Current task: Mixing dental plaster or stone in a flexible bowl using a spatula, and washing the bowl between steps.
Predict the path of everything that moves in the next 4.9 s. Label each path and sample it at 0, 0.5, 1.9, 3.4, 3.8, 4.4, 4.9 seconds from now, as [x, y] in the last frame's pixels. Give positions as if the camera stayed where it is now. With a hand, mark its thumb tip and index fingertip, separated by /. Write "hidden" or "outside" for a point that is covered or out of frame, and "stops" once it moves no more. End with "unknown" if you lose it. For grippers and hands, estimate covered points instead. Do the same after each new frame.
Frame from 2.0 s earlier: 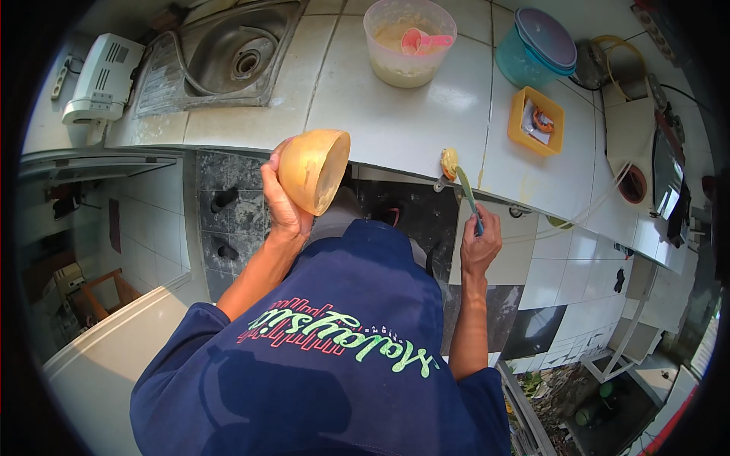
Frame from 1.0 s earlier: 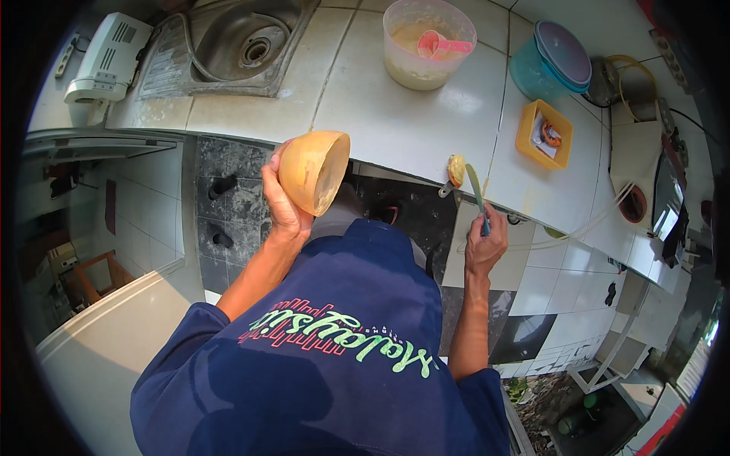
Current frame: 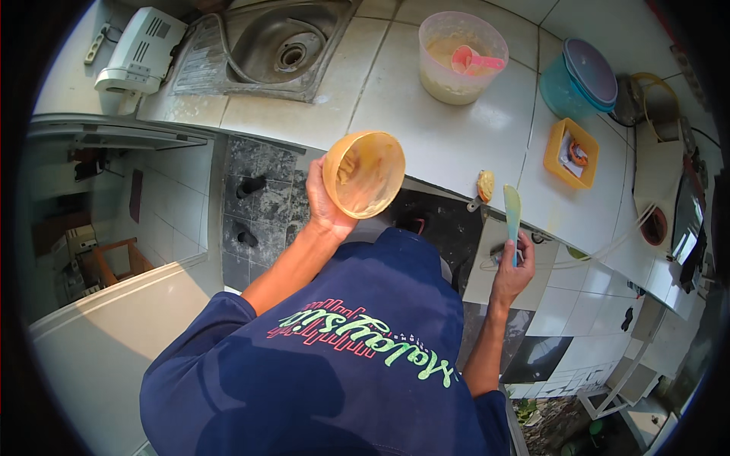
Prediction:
orange flexible mixing bowl: [364, 173] [430, 153] [525, 102] [503, 107] [485, 102] [461, 114] [485, 91]
blue plastic spatula: [513, 223] [483, 171] [566, 124] [547, 131] [530, 150] [439, 200] [536, 168]
left hand: [324, 154]/[354, 145] [394, 106]/[439, 116] [474, 38]/[529, 54] [436, 37]/[508, 45] [437, 32]/[505, 28] [423, 68]/[476, 56] [437, 44]/[490, 42]
right hand: [510, 240]/[517, 230] [514, 210]/[518, 192] [575, 186]/[579, 137] [558, 202]/[564, 150] [543, 181]/[550, 163] [451, 205]/[418, 196] [531, 210]/[552, 183]

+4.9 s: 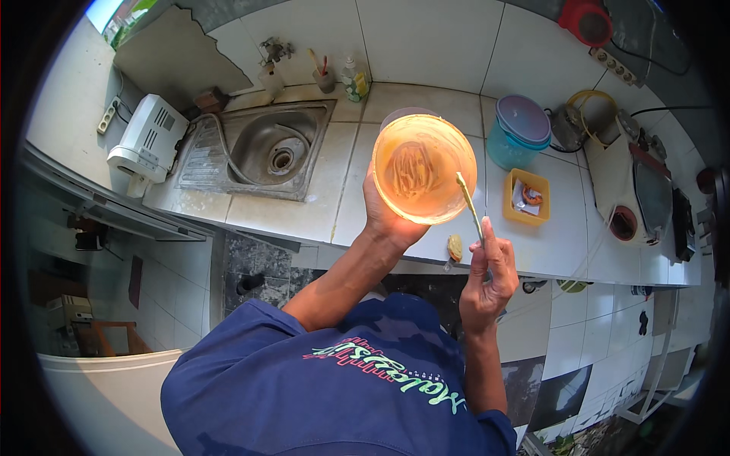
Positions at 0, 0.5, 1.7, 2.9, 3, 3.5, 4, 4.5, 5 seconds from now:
orange flexible mixing bowl: [424, 169] [411, 166] [425, 162] [425, 162] [423, 165] [426, 182] [367, 208] [412, 218] [368, 224]
blue plastic spatula: [472, 212] [465, 229] [444, 212] [462, 248] [465, 266] [460, 254] [414, 279] [454, 277] [454, 279]
left hand: [385, 143]/[422, 131] [378, 152]/[406, 142] [393, 145]/[423, 138] [389, 142]/[421, 134] [378, 145]/[410, 133] [384, 152]/[418, 143] [328, 193]/[354, 180] [369, 195]/[400, 187] [335, 205]/[356, 190]
right hand: [478, 245]/[486, 218] [466, 259]/[471, 234] [455, 243]/[464, 233] [472, 263]/[452, 275] [476, 284]/[465, 289] [477, 267]/[471, 245] [428, 302]/[428, 286] [470, 300]/[469, 280] [460, 297]/[459, 287]

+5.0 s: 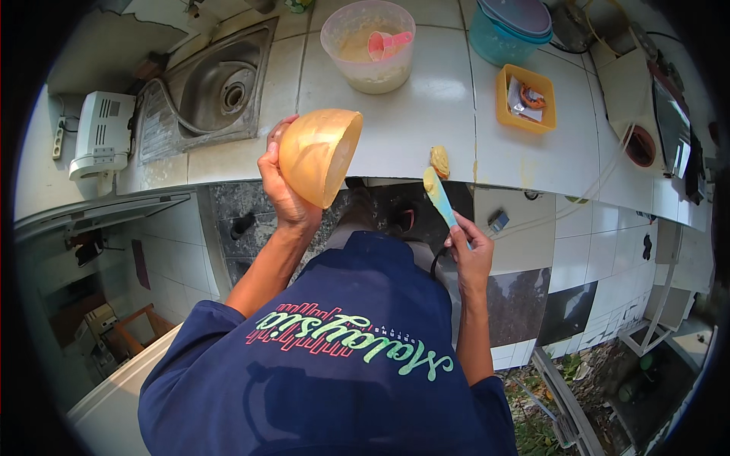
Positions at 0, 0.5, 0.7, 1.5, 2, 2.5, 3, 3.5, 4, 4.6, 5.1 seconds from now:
orange flexible mixing bowl: [319, 155] [301, 173] [296, 173] [289, 180] stops
blue plastic spatula: [443, 203] [455, 185] [456, 185] [466, 194] [463, 196] [464, 197] [464, 196] [466, 199] [474, 190] [471, 186] [458, 183]
left hand: [271, 143]/[297, 116] [255, 162]/[279, 138] [249, 163]/[275, 139] [244, 172]/[267, 149] [245, 176]/[267, 154] [245, 177]/[268, 154] [244, 178]/[266, 156] [243, 179]/[263, 159] [243, 176]/[263, 157] [254, 172]/[275, 158] [252, 177]/[272, 163]
right hand: [452, 226]/[450, 212] [462, 208]/[464, 188] [462, 208]/[463, 187] [475, 209]/[478, 199] [474, 215]/[476, 207] [475, 216]/[477, 206] [473, 216]/[476, 206] [476, 218]/[477, 211] [478, 206]/[483, 198] [474, 208]/[462, 204] [462, 200]/[460, 200]

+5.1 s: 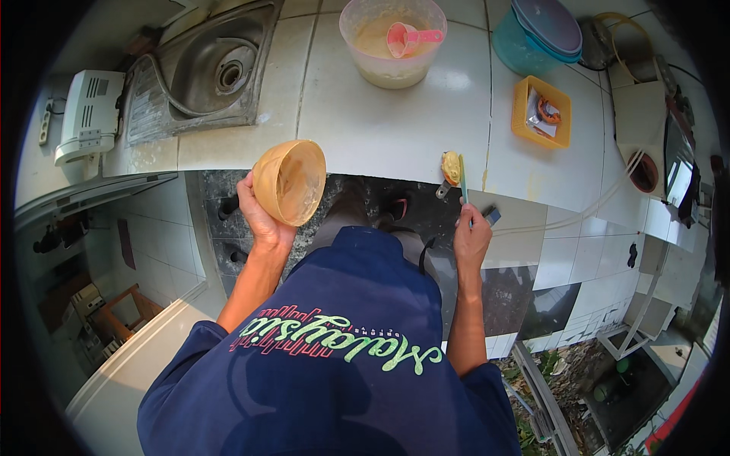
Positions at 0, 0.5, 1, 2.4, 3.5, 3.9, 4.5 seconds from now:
orange flexible mixing bowl: [290, 181] [288, 181] [337, 163] hidden [329, 171] [327, 174] hidden
blue plastic spatula: [464, 187] [463, 185] [418, 192] [467, 195] [467, 202] [465, 189] [473, 212]
left hand: [251, 172]/[273, 157] [249, 172]/[271, 155] [300, 150]/[327, 138] unknown
right hand: [467, 206]/[463, 203] [467, 199]/[467, 193] [432, 215]/[434, 191] [475, 220]/[480, 203] [471, 225]/[476, 210] [471, 212]/[475, 195] [475, 226]/[480, 211]

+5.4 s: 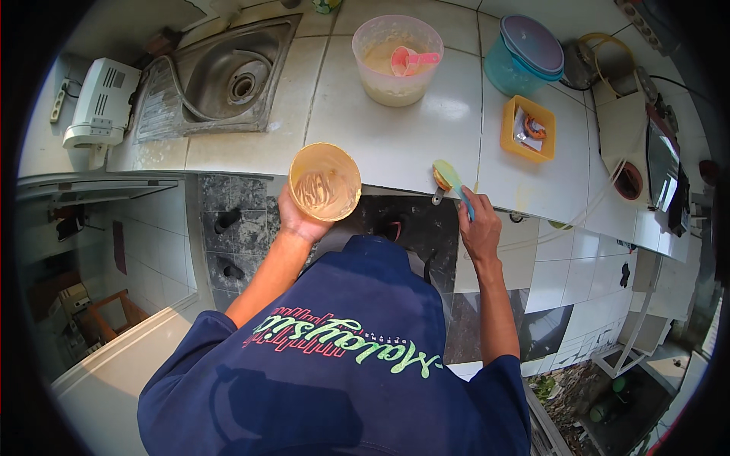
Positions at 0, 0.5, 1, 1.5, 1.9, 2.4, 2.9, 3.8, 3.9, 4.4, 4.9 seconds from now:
orange flexible mixing bowl: hidden [331, 178] [275, 117] [208, 73] [221, 69] [263, 75] [242, 69] stops
blue plastic spatula: [459, 189] [486, 224] [342, 90] outside outside [245, 1] [264, 57] stops
right hand: [466, 206]/[467, 189] [484, 239]/[486, 223] [336, 107]/[341, 99] outside outside [244, 8]/[242, 15] [268, 63]/[264, 70] [260, 55]/[258, 59] [262, 58]/[258, 61] [268, 57]/[264, 66] [264, 53]/[264, 57]

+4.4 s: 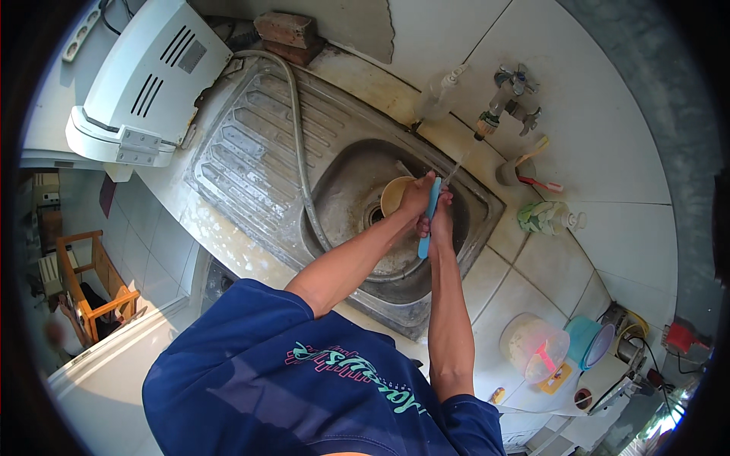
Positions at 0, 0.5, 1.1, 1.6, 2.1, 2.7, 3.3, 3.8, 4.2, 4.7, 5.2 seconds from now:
orange flexible mixing bowl: [396, 195] [396, 195] [403, 199] [415, 185] [418, 199] [405, 224] [412, 209] [409, 202] [405, 195] [405, 208] [399, 207]
blue plastic spatula: [430, 212] [428, 211] [498, 267] stops
left hand: [433, 178]/[443, 185] [426, 180]/[436, 184] [378, 191]/[400, 217] [397, 176]/[425, 192] [399, 176]/[421, 184] [417, 193]/[419, 195] [398, 188]/[417, 193] [394, 180]/[411, 189] [396, 179]/[411, 186] [391, 187]/[408, 190] [392, 186]/[411, 195]
right hand: [430, 201]/[420, 208] [429, 192]/[425, 195] [422, 231]/[423, 206] [407, 195]/[407, 192] [404, 226]/[401, 212] [414, 199]/[412, 200] [401, 233]/[395, 206] [398, 237]/[390, 212] [404, 221]/[398, 203] [397, 226]/[395, 198] [414, 228]/[409, 212]

